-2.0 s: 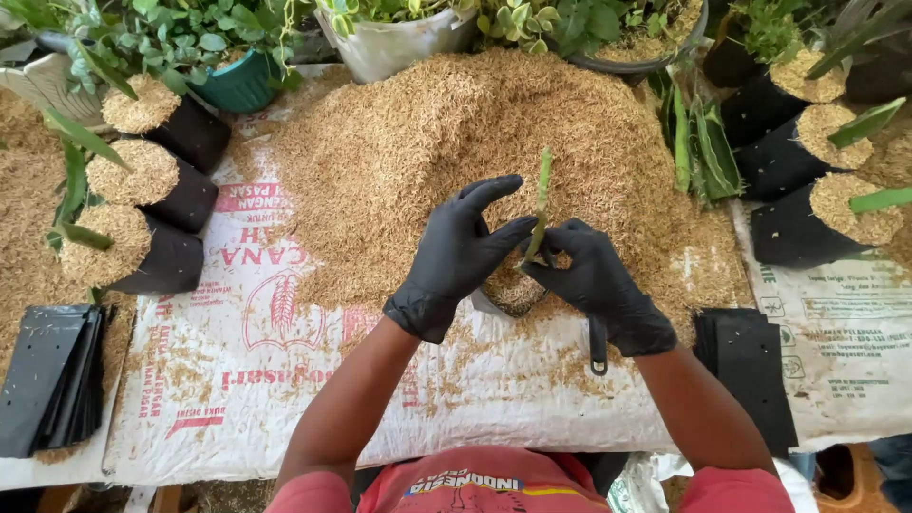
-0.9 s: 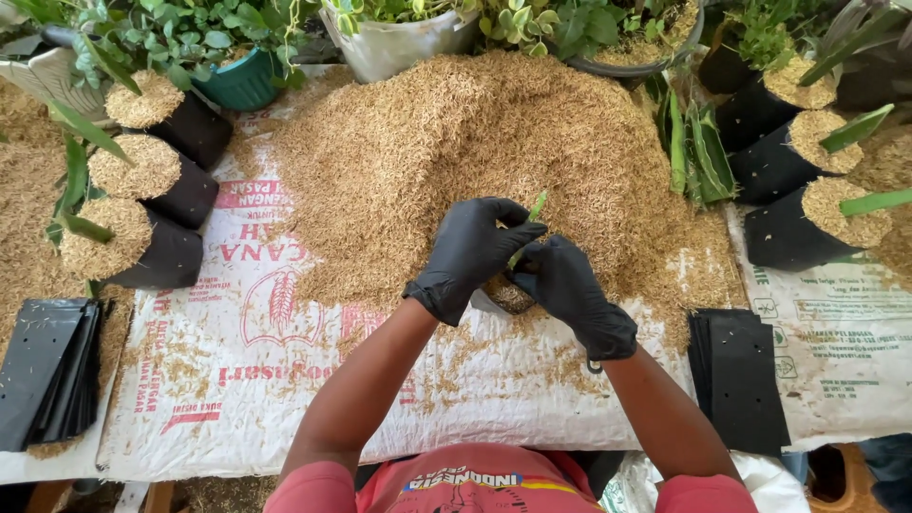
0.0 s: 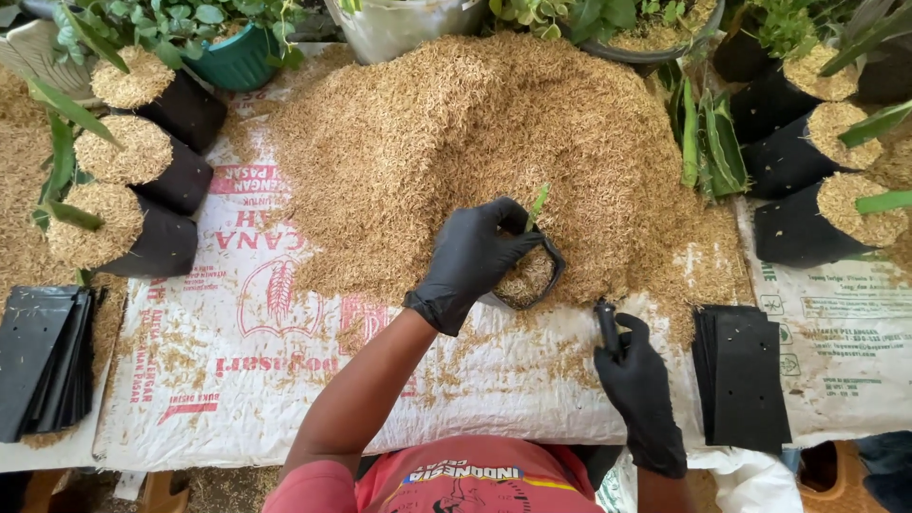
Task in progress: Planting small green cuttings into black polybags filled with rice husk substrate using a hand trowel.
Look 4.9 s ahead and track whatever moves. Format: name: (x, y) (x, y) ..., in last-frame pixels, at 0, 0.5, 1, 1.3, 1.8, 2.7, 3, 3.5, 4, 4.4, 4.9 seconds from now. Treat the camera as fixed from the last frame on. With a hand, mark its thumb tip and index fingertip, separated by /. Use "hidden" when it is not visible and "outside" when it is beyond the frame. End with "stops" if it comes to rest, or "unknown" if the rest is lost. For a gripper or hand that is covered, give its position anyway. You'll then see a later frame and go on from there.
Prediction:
black hand trowel: (604, 311) (640, 294) (642, 270) (657, 278) (600, 313) (594, 264) (596, 250) (609, 266) (689, 252) (676, 242) (605, 260)
left hand: (539, 236)/(530, 226) (539, 239)/(525, 223) (535, 235)/(521, 225) (535, 233)/(523, 215) (539, 228)/(526, 215) (540, 233)/(532, 221) (532, 228)/(529, 223) (532, 231)/(529, 224) (533, 229)/(525, 217) (536, 233)/(523, 220) (508, 235)/(477, 247)
right hand: (598, 350)/(616, 319) (636, 302)/(654, 305) (651, 289)/(669, 282) (685, 308)/(694, 296) (654, 337)/(657, 319) (611, 268)/(611, 255) (623, 263)/(613, 253) (636, 269)/(643, 263) (651, 308)/(648, 274) (660, 244)/(671, 230) (595, 256)/(604, 241)

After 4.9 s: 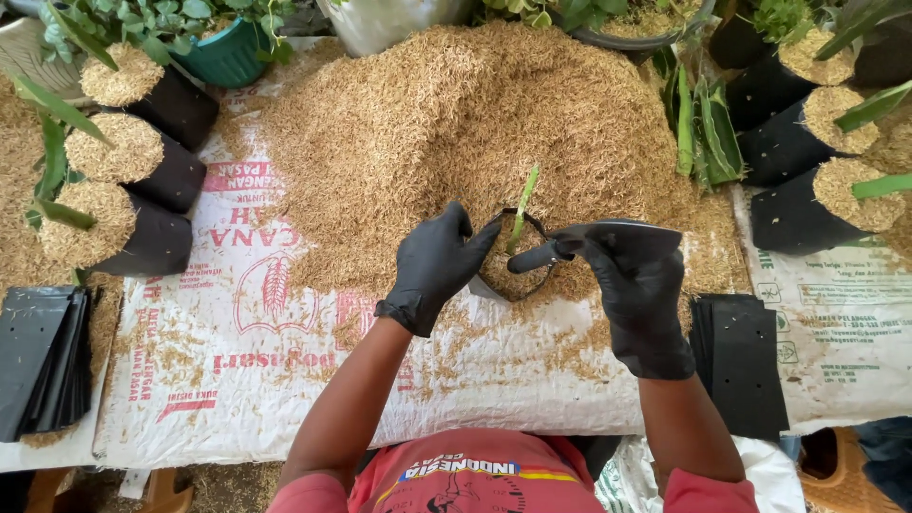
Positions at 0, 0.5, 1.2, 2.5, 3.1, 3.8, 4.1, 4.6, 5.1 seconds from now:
green plant cutting: (523, 208) (523, 208) (531, 201) (552, 206) (544, 213) (543, 210) (535, 212) stops
black hand trowel: (591, 242) (565, 243) (583, 184) (589, 195) (575, 226) (586, 245) (580, 242) (575, 246) (538, 263)
left hand: (502, 225)/(471, 237) (493, 238)/(476, 254) (527, 237)/(521, 225) (547, 236)/(536, 238) (533, 241)/(529, 235) (526, 252)/(517, 228) (526, 299)/(540, 278) (500, 262)/(499, 263) (482, 254)/(473, 267)
right hand: (589, 244)/(598, 229) (546, 241)/(547, 231) (581, 178)/(591, 170) (590, 195)/(592, 191) (579, 222)/(585, 228) (576, 239)/(576, 230) (565, 236)/(562, 230) (563, 245)/(559, 235) (530, 256)/(529, 250)

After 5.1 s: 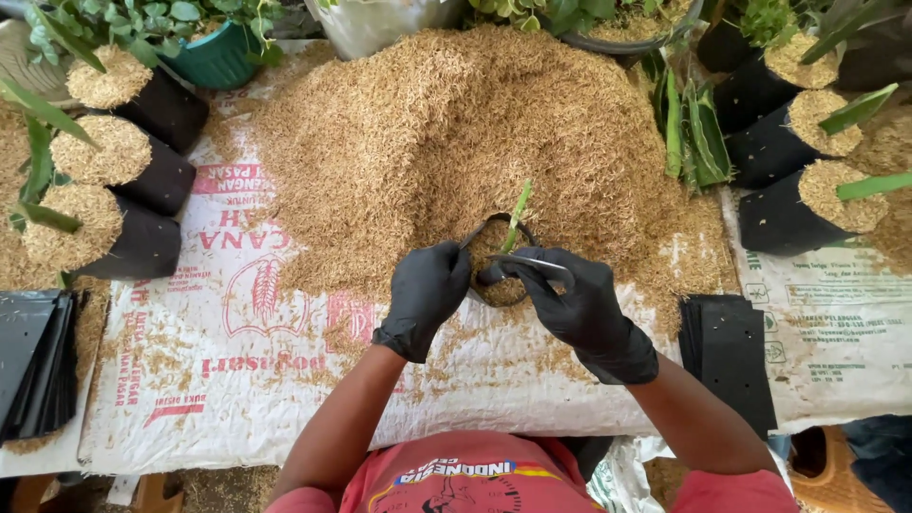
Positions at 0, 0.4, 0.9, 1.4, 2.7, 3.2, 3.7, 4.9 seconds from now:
black hand trowel: (523, 266) (504, 246) (657, 196) (555, 184) (544, 255) (546, 254) (616, 302) (627, 280)
left hand: (470, 257)/(462, 270) (469, 240)/(456, 250) (488, 224)/(486, 214) (496, 214)/(495, 218) (530, 242)/(524, 229) (527, 244)/(524, 229) (470, 284)/(442, 219) (488, 328)/(452, 257)
right hand: (515, 260)/(514, 253) (494, 238)/(490, 231) (654, 193)/(667, 180) (542, 184)/(551, 172) (531, 253)/(534, 250) (525, 251)/(529, 243) (616, 281)/(652, 269) (619, 323)/(629, 284)

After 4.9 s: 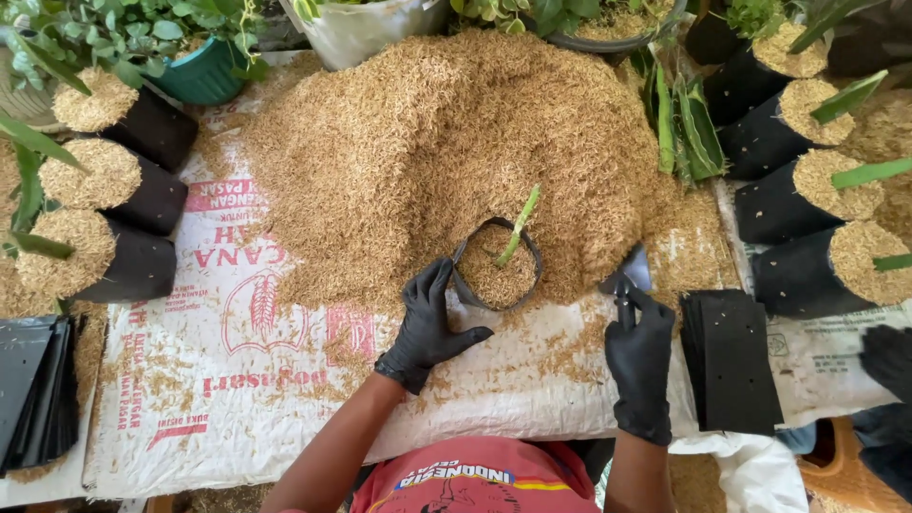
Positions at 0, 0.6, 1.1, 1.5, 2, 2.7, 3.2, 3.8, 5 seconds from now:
black hand trowel: (627, 279) (664, 267) (633, 272) (593, 191) (593, 187) (601, 301) (576, 297) (624, 264) (632, 252)
left hand: (489, 334)/(450, 264) (487, 330)/(447, 262) (490, 328)/(449, 259) (489, 326)/(447, 254) (491, 326)/(449, 254) (490, 323)/(451, 257) (489, 325)/(449, 257) (491, 326)/(451, 256) (468, 261)/(457, 211)
right hand: (621, 324)/(629, 283) (701, 284)/(731, 281) (681, 264)/(681, 270) (622, 198)/(646, 202) (625, 202)/(642, 201) (668, 321)/(673, 311) (644, 300)/(649, 288) (675, 278)/(690, 260) (681, 255)/(686, 257)

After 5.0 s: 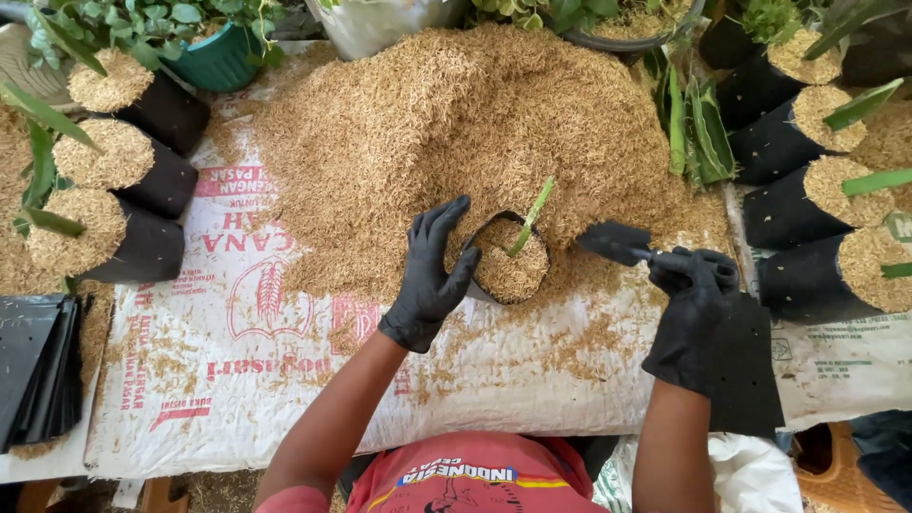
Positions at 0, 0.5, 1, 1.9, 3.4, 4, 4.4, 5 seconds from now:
black hand trowel: (641, 251) (591, 201) (615, 230) (583, 214) (608, 224) (593, 205) (592, 180) (605, 205)
left hand: (478, 252)/(469, 202) (553, 221)/(547, 192) (531, 231)/(528, 211) (530, 231)/(526, 209) (485, 252)/(469, 240) (476, 249)/(459, 255) (462, 234)/(458, 236) (523, 223)/(515, 174)
right hand: (690, 255)/(695, 258) (626, 213)/(637, 211) (695, 249)/(690, 240) (634, 226)/(642, 214) (665, 234)/(666, 231) (671, 201)/(660, 192) (679, 184)/(666, 181) (629, 271)/(621, 198)

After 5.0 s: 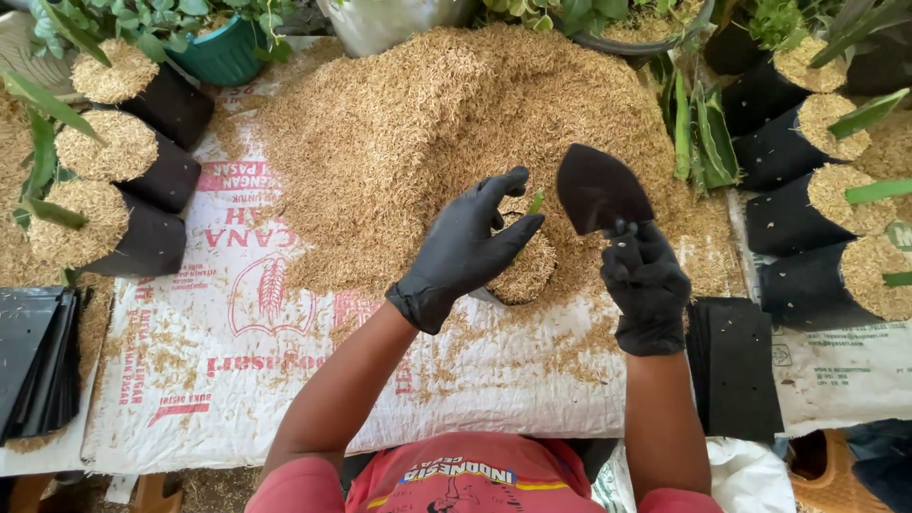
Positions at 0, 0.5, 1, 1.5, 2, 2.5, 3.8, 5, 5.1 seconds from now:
green plant cutting: (532, 212) (526, 218) (525, 225) (525, 227) (518, 229) (522, 223) (518, 228) stops
black hand trowel: (613, 208) (646, 164) (580, 160) (556, 163) (556, 166) (563, 188) (539, 163) (592, 238) (596, 244)
left hand: (534, 224)/(526, 175) (537, 225)/(536, 205) (528, 239)/(525, 219) (525, 238)/(522, 221) (524, 238)/(521, 221) (524, 241)/(520, 225) (516, 237)/(516, 227) (531, 238)/(530, 226) (527, 238)/(527, 224)
right hand: (636, 274)/(629, 201) (645, 178)/(636, 159) (559, 172)/(567, 155) (535, 172)/(537, 160) (539, 170)/(541, 165) (557, 185)/(554, 192) (524, 171)/(524, 163) (567, 229)/(567, 227) (578, 235)/(574, 235)

